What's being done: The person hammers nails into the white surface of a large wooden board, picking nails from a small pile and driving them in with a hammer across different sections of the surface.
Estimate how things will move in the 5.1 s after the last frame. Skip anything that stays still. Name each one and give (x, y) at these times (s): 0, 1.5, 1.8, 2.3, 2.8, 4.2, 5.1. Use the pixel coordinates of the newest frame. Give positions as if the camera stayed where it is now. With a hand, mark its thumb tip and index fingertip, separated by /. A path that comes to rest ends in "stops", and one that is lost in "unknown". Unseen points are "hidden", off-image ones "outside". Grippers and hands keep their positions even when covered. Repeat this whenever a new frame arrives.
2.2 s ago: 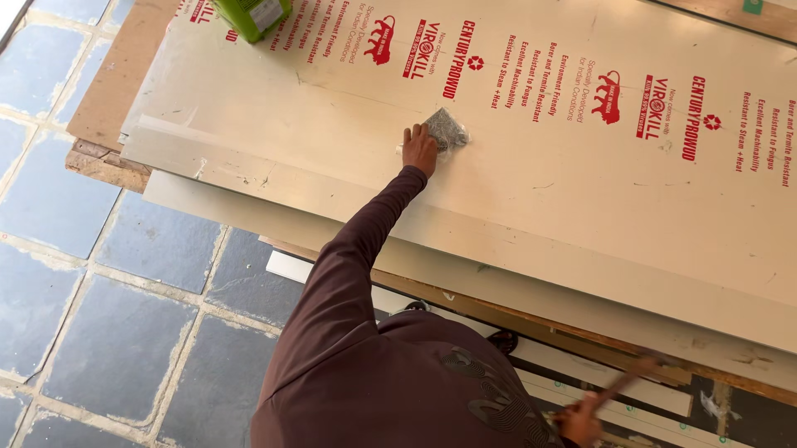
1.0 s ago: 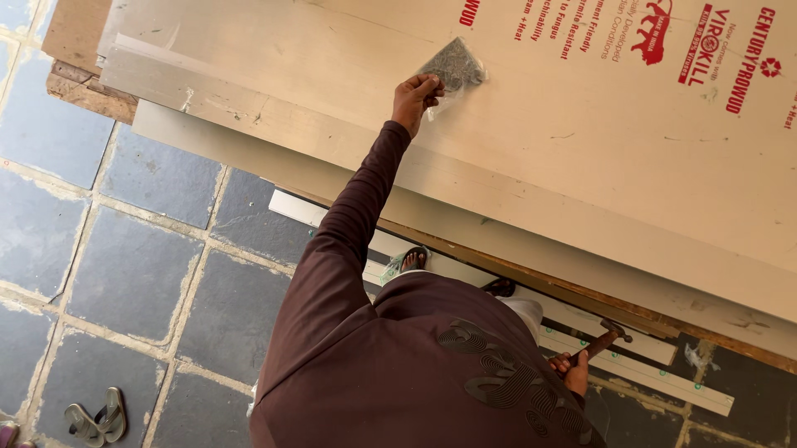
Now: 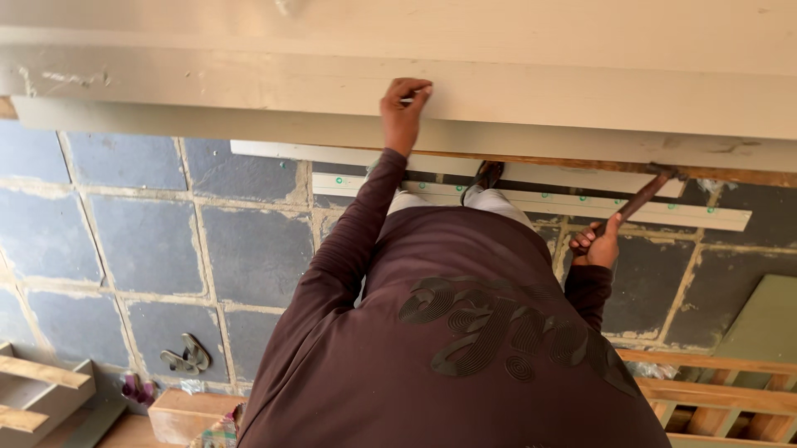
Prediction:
wooden-handled hammer: (635, 203) (589, 113) (585, 112) (587, 108) (603, 104) outside (713, 55)
small metal nail: (408, 100) (551, 69) (548, 69) (550, 69) hidden hidden hidden
left hand: (428, 89)/(428, 85) (551, 73)/(548, 71) (549, 70)/(544, 72) (551, 72)/(546, 73) (547, 72)/(541, 65) (525, 121)/(518, 78) (544, 132)/(541, 69)
right hand: (624, 216)/(596, 227) (591, 167)/(600, 181) (585, 163)/(598, 177) (586, 164)/(593, 177) (594, 163)/(597, 172) (752, 24)/outside (772, 87)/(754, 50)

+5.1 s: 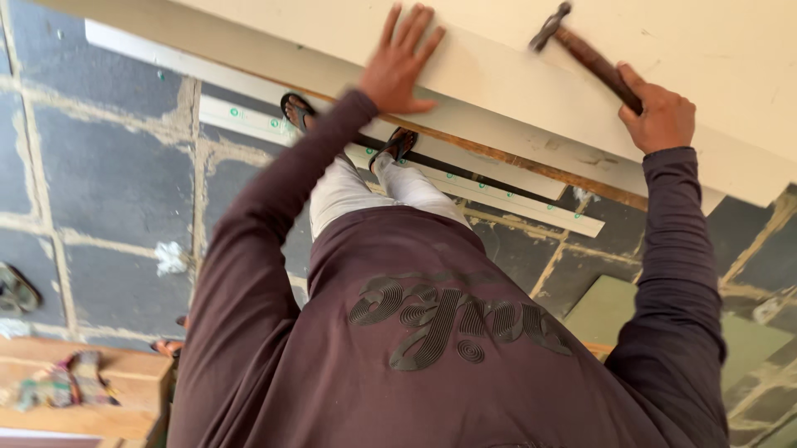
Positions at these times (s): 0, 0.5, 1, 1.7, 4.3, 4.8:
wooden-handled hammer: (594, 62) (637, 69) (538, 95) (619, 202) (502, 79) (500, 74)
left hand: (434, 99)/(440, 25) (560, 144)/(587, 86) (573, 97)/(586, 76) (572, 149)/(594, 80) (579, 89)/(582, 91) (630, 106)/(622, 104)
right hand: (629, 108)/(624, 67) (586, 129)/(606, 101) (514, 163)/(534, 137) (570, 238)/(578, 219) (523, 126)/(523, 106) (523, 112)/(527, 99)

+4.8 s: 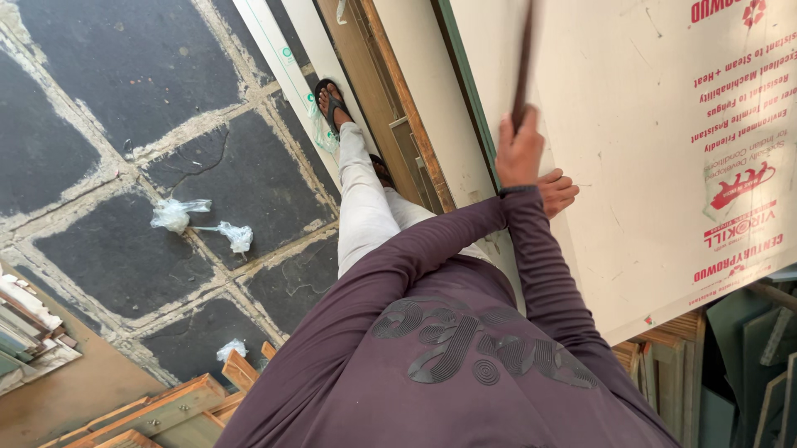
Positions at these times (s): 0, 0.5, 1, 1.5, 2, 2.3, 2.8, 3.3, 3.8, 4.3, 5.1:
wooden-handled hammer: (524, 60) (521, 61) (561, 50) (595, 49) (521, 60) (662, 38) (648, 144) (648, 111) (646, 64) (639, 53) outside
left hand: (560, 199)/(557, 193) (563, 205)/(558, 201) (564, 195)/(561, 197) (563, 206)/(562, 198) (564, 201)/(562, 194) (561, 210)/(575, 201) (484, 40)/(442, 11) (480, 57)/(447, 31) outside outside outside
right hand: (512, 111)/(521, 107) (506, 113)/(516, 112) (516, 112)/(523, 112) (524, 105)/(528, 108) (526, 115)/(539, 112) (586, 109)/(589, 110) (608, 183)/(606, 193) (611, 152)/(627, 163) (626, 111)/(644, 118) (622, 94)/(632, 100) outside

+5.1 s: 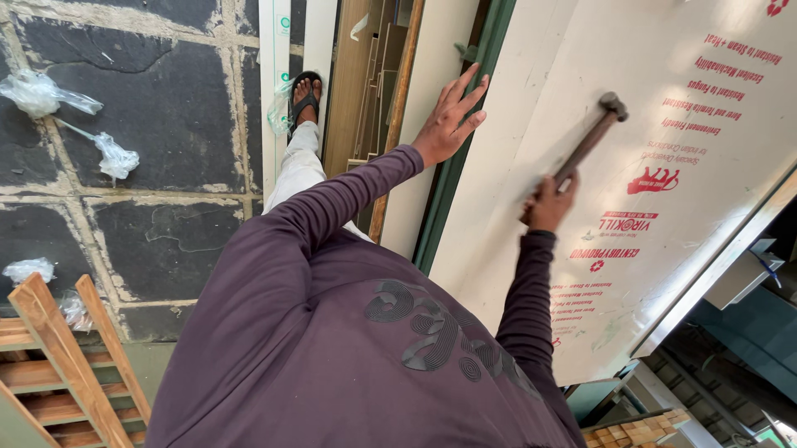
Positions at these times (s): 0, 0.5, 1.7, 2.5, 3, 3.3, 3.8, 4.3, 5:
wooden-handled hammer: (583, 148) (551, 163) (516, 246) (509, 263) (566, 290) (491, 251) (514, 260) (522, 264) (562, 256)
left hand: (484, 114)/(487, 78) (483, 114)/(487, 79) (455, 216)/(455, 175) (446, 244)/(445, 208) (441, 239)/(446, 206) (441, 238)/(446, 205) (437, 237)/(443, 205) (435, 229)/(440, 200) outside
right hand: (538, 181)/(561, 168) (533, 200)/(557, 178) (498, 275)/(521, 256) (490, 289)/(511, 270) (514, 309)/(533, 299) (476, 279)/(485, 276) (480, 290)/(480, 292) (489, 286)/(490, 287) (549, 276)/(552, 287)

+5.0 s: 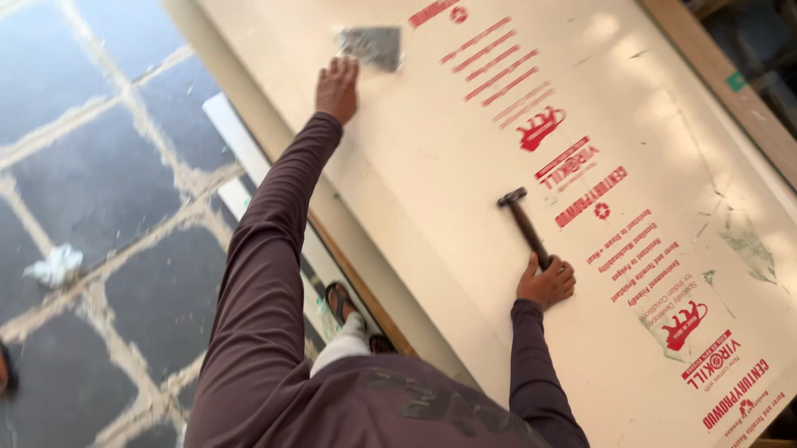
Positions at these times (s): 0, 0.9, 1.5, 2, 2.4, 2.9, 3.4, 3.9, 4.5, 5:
wooden-handled hammer: (527, 229) (528, 230) (568, 263) (625, 333) (626, 334) (625, 342) (625, 344) (622, 335) (619, 327) (619, 326)
clear plastic bag of nails: (371, 46) (442, 126) (488, 206) (474, 211) (505, 292) (503, 301) (510, 299) (512, 306) (506, 304) (506, 304)
small metal nail: hidden hidden hidden hidden hidden hidden hidden hidden (457, 402) (460, 353)
left hand: (351, 89)/(353, 64) (452, 150)/(451, 151) (492, 249)/(491, 246) (491, 238)/(491, 239) (509, 340)/(509, 339) (510, 332)/(513, 333) (514, 332)/(513, 333) (514, 337)/(517, 337) (457, 404)/(455, 398) (461, 355)/(459, 356)
right hand: (535, 252)/(553, 258) (535, 253)/(553, 258) (574, 291)/(593, 298) (620, 361)/(634, 373) (620, 361)/(635, 372) (620, 358)/(633, 369) stops

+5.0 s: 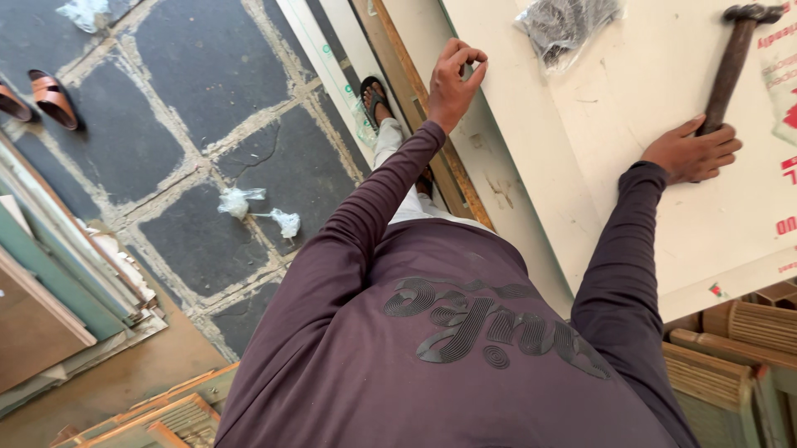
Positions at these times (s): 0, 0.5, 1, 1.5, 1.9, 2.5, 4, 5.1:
wooden-handled hammer: (729, 72) (729, 70) (727, 74) (725, 73) (673, 78) (495, 80) (490, 75) (509, 84)
small metal nail: (483, 60) (479, 55) (468, 41) (468, 36) (469, 37) (467, 36) (466, 35) hidden
left hand: (484, 63)/(480, 64) (478, 59)/(475, 56) (466, 42)/(462, 39) (467, 40)/(464, 37) (466, 41)/(463, 39) (465, 39)/(464, 38) (464, 49)/(467, 40) (480, 75)/(458, 45)
right hand: (706, 115)/(719, 130) (705, 114)/(717, 129) (705, 116)/(717, 129) (701, 116)/(716, 128) (640, 128)/(625, 134) (493, 131)/(506, 132) (491, 124)/(507, 119) (499, 140)/(508, 141)

